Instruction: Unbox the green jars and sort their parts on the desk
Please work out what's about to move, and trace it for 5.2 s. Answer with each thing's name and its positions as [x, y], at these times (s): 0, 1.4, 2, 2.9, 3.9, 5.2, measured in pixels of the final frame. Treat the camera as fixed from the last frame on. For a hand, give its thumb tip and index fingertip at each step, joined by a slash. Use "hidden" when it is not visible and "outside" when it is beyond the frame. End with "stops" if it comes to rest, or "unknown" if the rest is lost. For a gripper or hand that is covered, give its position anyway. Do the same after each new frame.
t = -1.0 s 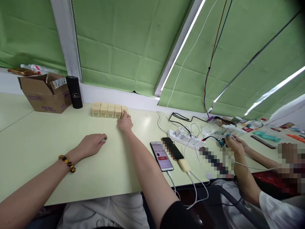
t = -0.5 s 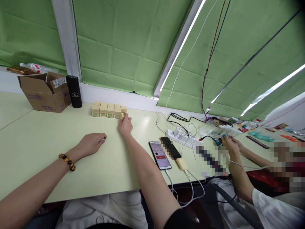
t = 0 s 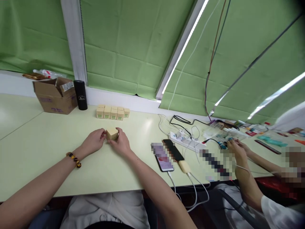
left hand: [105, 136]/[106, 134] [102, 137]/[107, 137] [102, 137]/[105, 130] [106, 135]/[109, 126] [109, 137]/[114, 131] [108, 139]/[113, 132]
right hand: [109, 140]/[116, 127] [121, 136]/[120, 128] [121, 137]/[120, 129] [118, 135]/[119, 128] [117, 139]/[118, 126] [121, 139]/[122, 126]

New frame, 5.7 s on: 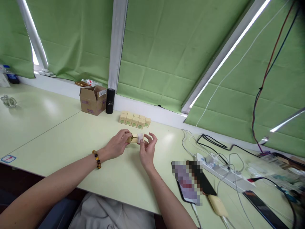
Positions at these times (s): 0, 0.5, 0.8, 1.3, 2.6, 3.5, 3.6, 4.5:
small pale yellow carton: [134, 138] [136, 137] [134, 137] [135, 139] hidden [127, 129] [128, 129] [136, 136]
green jar with pale pink insert: hidden [132, 137] [132, 137] [133, 138] [144, 138] [140, 143] [140, 142] hidden
clear plastic jar cap: hidden hidden hidden hidden [140, 137] [139, 145] [139, 145] hidden
left hand: [128, 142]/[132, 137] [127, 142]/[135, 131] stops
right hand: [142, 140]/[148, 134] [149, 141]/[148, 133] [144, 144]/[137, 134] [138, 141]/[137, 139] [149, 136]/[149, 139] [146, 138]/[144, 136] [145, 138]/[143, 135] [141, 138]/[138, 138]

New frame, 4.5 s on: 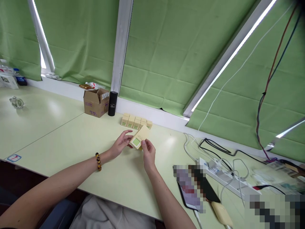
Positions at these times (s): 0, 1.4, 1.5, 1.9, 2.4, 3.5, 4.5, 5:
small pale yellow carton: [138, 139] [139, 139] [139, 139] [138, 140] [137, 140] [138, 137] [130, 133] [111, 126]
left hand: [131, 140]/[133, 132] [131, 149]/[134, 134] [132, 149]/[134, 135] [133, 142]/[136, 137] [136, 150]/[135, 138] [132, 138]/[129, 142] [126, 136]/[124, 136] [108, 127]/[105, 123]
right hand: [143, 140]/[140, 141] [144, 139]/[143, 139] [144, 139]/[143, 139] [143, 139]/[144, 139] [141, 139]/[143, 139] [140, 142]/[139, 147] [143, 144]/[145, 137] [143, 143]/[143, 140]

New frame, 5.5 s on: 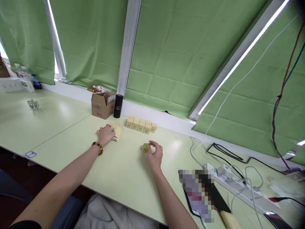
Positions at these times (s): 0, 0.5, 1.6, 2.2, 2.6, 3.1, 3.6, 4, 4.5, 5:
green jar with pale pink insert: [145, 148] [146, 147] [147, 147] [146, 143] [145, 142] [142, 141] [144, 139] [142, 138] [142, 140] [143, 141]
clear plastic jar cap: hidden [145, 150] [145, 150] [144, 147] [141, 143] [139, 142] [142, 143] [141, 142] [141, 144] [143, 145]
left hand: [113, 131]/[111, 127] [115, 128]/[114, 123] [122, 138]/[122, 128] [135, 146]/[139, 137] [143, 148]/[141, 140] [142, 147]/[140, 143] [140, 146]/[141, 137] [138, 142]/[138, 136] [140, 143]/[141, 137] [137, 139]/[139, 138]
right hand: [149, 145]/[149, 142] [150, 154]/[151, 143] [146, 152]/[148, 143] [143, 147]/[147, 142] [146, 143]/[145, 138] [146, 145]/[145, 137] [145, 143]/[147, 139] [147, 144]/[146, 139] [144, 144]/[146, 139] [143, 145]/[151, 139]

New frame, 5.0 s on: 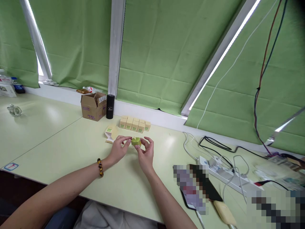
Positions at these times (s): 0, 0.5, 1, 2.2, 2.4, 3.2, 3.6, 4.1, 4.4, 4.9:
green jar with pale pink insert: [136, 141] [133, 144] [126, 137] [126, 138] [126, 138] [127, 138] [126, 138] [128, 139] [132, 143] [135, 145]
clear plastic jar cap: [136, 144] [136, 146] [138, 143] [143, 140] [144, 139] [154, 143] [154, 145] stops
left hand: [130, 139]/[132, 138] [130, 140]/[131, 142] [125, 133]/[124, 137] [125, 134]/[124, 138] [125, 134]/[124, 138] [125, 134]/[124, 138] [125, 134]/[124, 138] [128, 136]/[126, 139] [133, 141]/[130, 144] [132, 139]/[131, 140]
right hand: [136, 145]/[144, 138] [134, 148]/[138, 139] [139, 146]/[141, 138] [148, 140]/[143, 143] [149, 140]/[144, 143] [151, 143]/[159, 144] [151, 145]/[159, 145] [133, 148]/[138, 139] [131, 149]/[135, 139] [136, 148]/[137, 141]

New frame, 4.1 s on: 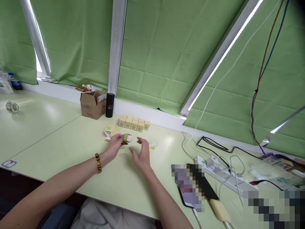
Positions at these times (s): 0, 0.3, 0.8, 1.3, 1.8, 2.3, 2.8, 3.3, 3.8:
green jar with pale pink insert: [127, 138] [131, 142] [134, 144] [136, 143] [138, 143] [134, 139] [133, 138] [134, 140] [136, 143]
left hand: [127, 135]/[125, 138] [132, 140]/[129, 143] [132, 138]/[130, 139] [129, 141]/[131, 134] [131, 145]/[138, 140] [133, 142]/[133, 137] [133, 140]/[133, 138] [131, 142]/[133, 138] [132, 145]/[137, 140]

